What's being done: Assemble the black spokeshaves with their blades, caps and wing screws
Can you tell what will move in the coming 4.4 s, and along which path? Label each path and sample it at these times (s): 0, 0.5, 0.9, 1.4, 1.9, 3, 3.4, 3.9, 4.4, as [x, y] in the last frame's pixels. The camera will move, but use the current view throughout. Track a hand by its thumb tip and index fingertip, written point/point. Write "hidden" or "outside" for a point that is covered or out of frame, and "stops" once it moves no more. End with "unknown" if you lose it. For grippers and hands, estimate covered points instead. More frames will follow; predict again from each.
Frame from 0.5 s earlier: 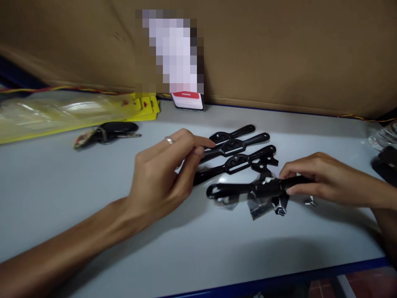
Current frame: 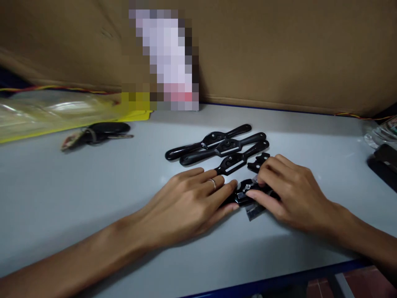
left hand: [239, 203]/[234, 187] [238, 206]/[237, 187] [238, 206]/[240, 187] [237, 204]/[236, 188] [236, 205]/[237, 187] [237, 206]/[233, 192] [231, 195]/[236, 185] [234, 199]/[236, 186] [230, 196]/[237, 187]
right hand: [250, 187]/[259, 184] [262, 186]/[246, 194] [257, 188]/[253, 190] [249, 198]/[248, 194] [247, 197]/[249, 192] [243, 197]/[247, 188] [249, 182]/[248, 188] [247, 186]/[240, 192] [247, 195]/[249, 199]

